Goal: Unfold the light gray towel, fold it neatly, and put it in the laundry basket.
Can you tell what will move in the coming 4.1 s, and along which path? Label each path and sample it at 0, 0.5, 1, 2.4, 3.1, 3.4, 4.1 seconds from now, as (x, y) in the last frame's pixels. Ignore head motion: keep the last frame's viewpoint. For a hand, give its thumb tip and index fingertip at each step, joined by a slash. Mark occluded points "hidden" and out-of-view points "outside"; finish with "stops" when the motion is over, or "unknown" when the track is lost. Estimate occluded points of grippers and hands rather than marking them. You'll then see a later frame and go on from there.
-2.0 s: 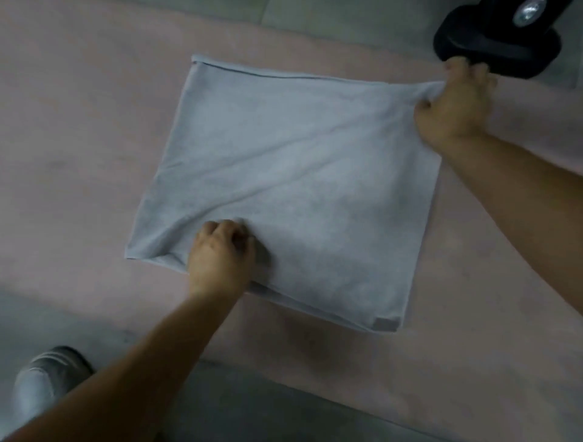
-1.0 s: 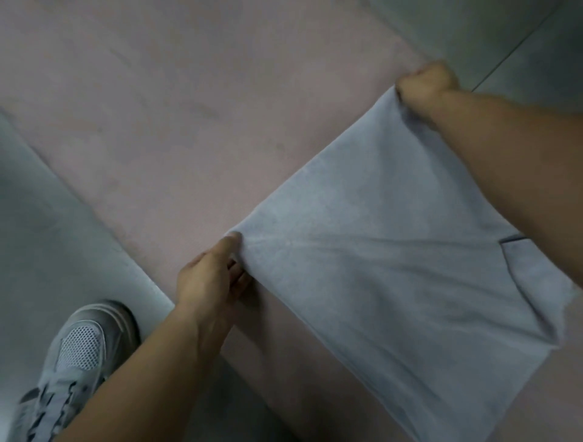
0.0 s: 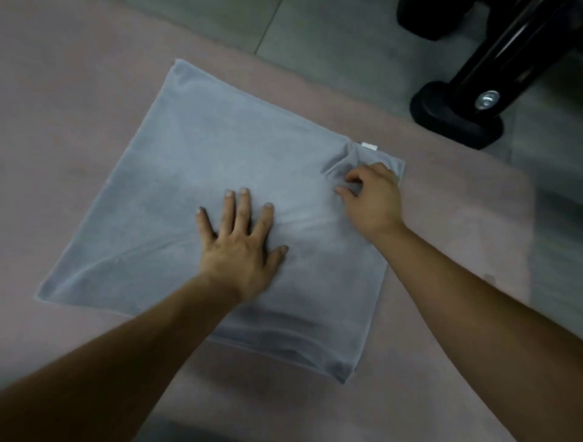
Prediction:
light gray towel: (241, 214) (256, 218) (258, 218) (263, 212) (267, 239) (250, 234) (213, 196)
left hand: (285, 244)/(267, 201) (297, 259)/(267, 197) (292, 306)/(278, 251) (243, 345)/(246, 336) (137, 224)/(126, 216) (87, 247)/(66, 245) (20, 245)/(18, 256)
right hand: (339, 189)/(347, 186) (403, 168)/(405, 178) (392, 183)/(400, 190) (309, 369)/(317, 359) (233, 204)/(234, 202) (181, 84)/(190, 70) (139, 27)/(145, 17)

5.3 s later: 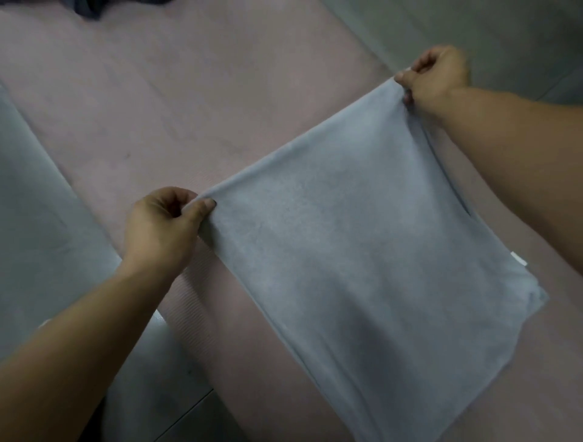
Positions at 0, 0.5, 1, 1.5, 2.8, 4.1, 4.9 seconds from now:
light gray towel: (378, 251) (422, 288) (418, 303) (415, 304) (405, 311) (450, 299) (440, 314)
left hand: (207, 197)/(203, 208) (342, 355)/(337, 359) outside outside (396, 252)/(383, 252) (396, 221)/(369, 203) (398, 224)/(376, 209)
right hand: (394, 75)/(411, 74) (539, 163)/(544, 164) (555, 290)/(542, 275) (550, 296)/(552, 285) (451, 335)/(458, 335) (532, 378)/(516, 359) (562, 389)/(562, 399)

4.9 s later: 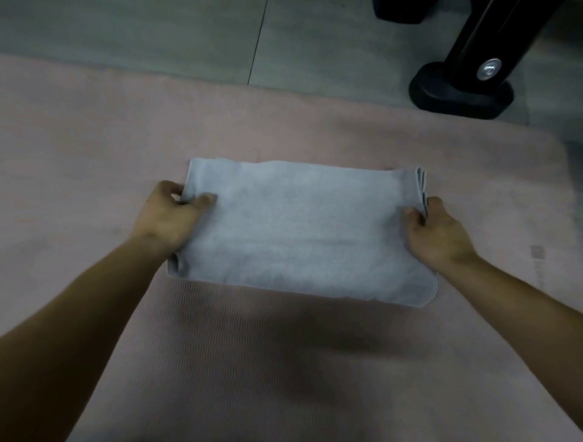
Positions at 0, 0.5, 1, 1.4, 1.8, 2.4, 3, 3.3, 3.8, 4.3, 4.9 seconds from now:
light gray towel: (305, 228) (307, 226) (308, 242) (307, 237) (308, 236) (308, 236) (302, 235) (305, 237) (317, 203) (312, 198) (314, 200)
left hand: (210, 194)/(190, 195) (205, 222)/(192, 246) (199, 228)/(167, 227) (279, 193)/(272, 164) (238, 185)/(228, 177) (228, 161)/(198, 160) (263, 274)/(258, 240) (268, 309)/(267, 289) (272, 164)/(270, 159) (300, 206)/(301, 173) (243, 191)/(238, 161)
right hand: (411, 208)/(419, 214) (406, 229)/(417, 240) (408, 241)/(439, 230) (323, 220)/(329, 186) (306, 187)/(313, 168) (310, 182)/(315, 165) (348, 289)/(344, 255) (367, 317)/(368, 302) (377, 174)/(380, 177) (319, 209)/(323, 179) (362, 212)/(365, 181)

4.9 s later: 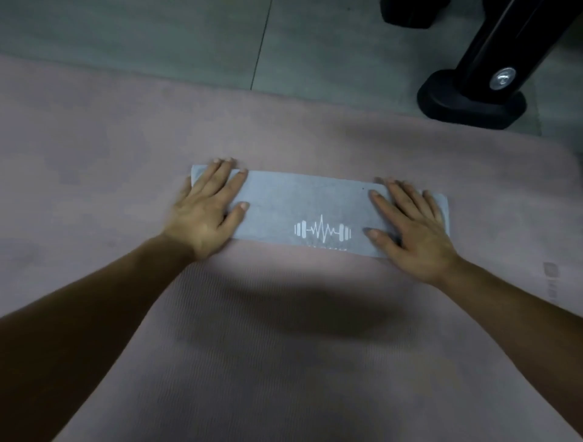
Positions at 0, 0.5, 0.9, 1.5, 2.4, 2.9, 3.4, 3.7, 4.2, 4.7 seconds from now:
light gray towel: (319, 212) (324, 211) (330, 202) (361, 214) (384, 213) (407, 238) (410, 242) (394, 245) hidden hidden
left hand: (245, 203)/(240, 170) (221, 201)/(192, 206) (248, 191)/(253, 193) (315, 206)/(300, 173) (346, 204)/(346, 197) (415, 221)/(383, 209) (425, 217)/(394, 230) (400, 208)/(387, 220) unknown
right hand: (369, 227)/(372, 192) (265, 224)/(267, 194) (260, 234)/(274, 172) (349, 243)/(351, 202) (363, 219)/(373, 202) (442, 200)/(428, 216) (432, 219)/(422, 236) (422, 219)/(405, 221) unknown

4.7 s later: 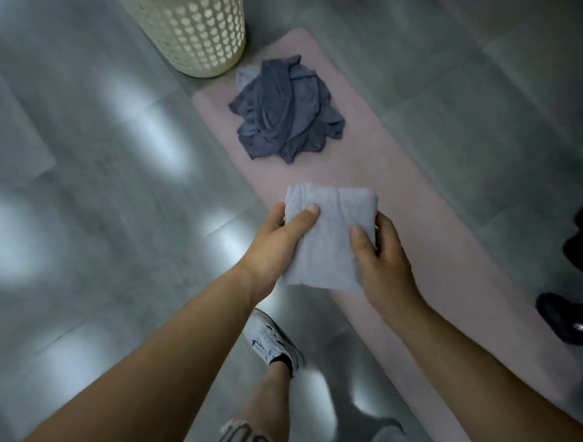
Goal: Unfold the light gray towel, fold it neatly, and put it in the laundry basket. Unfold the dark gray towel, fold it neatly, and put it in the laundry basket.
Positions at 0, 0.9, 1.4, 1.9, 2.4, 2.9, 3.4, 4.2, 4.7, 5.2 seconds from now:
light gray towel: (330, 236) outside outside outside (206, 10) (204, 3) stops
dark gray towel: (282, 105) (282, 105) (282, 105) (282, 105) (282, 105) (282, 105) (282, 105) (282, 105) (284, 104) (274, 77)
left hand: (316, 208)/(312, 204) outside outside outside (204, 1)/(206, 3) outside outside (238, 44)/(248, 40) (282, 80)/(285, 74) (270, 45)/(263, 41)
right hand: (355, 227)/(358, 210) outside outside outside (197, 12)/(221, 12) (200, 11)/(217, 15) outside (242, 80)/(253, 82) (286, 90)/(299, 97) (277, 58)/(279, 66)

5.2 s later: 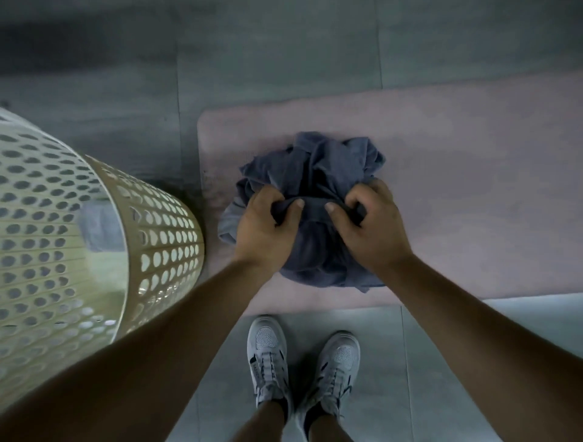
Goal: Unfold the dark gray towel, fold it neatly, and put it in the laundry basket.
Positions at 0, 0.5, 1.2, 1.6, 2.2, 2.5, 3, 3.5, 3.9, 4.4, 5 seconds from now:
dark gray towel: (317, 214) (554, 197) outside outside outside outside outside outside outside outside outside
left hand: (297, 202)/(282, 210) outside/(538, 102) outside outside outside outside outside outside outside outside outside
right hand: (332, 205)/(352, 212) outside outside outside outside outside outside outside outside outside outside

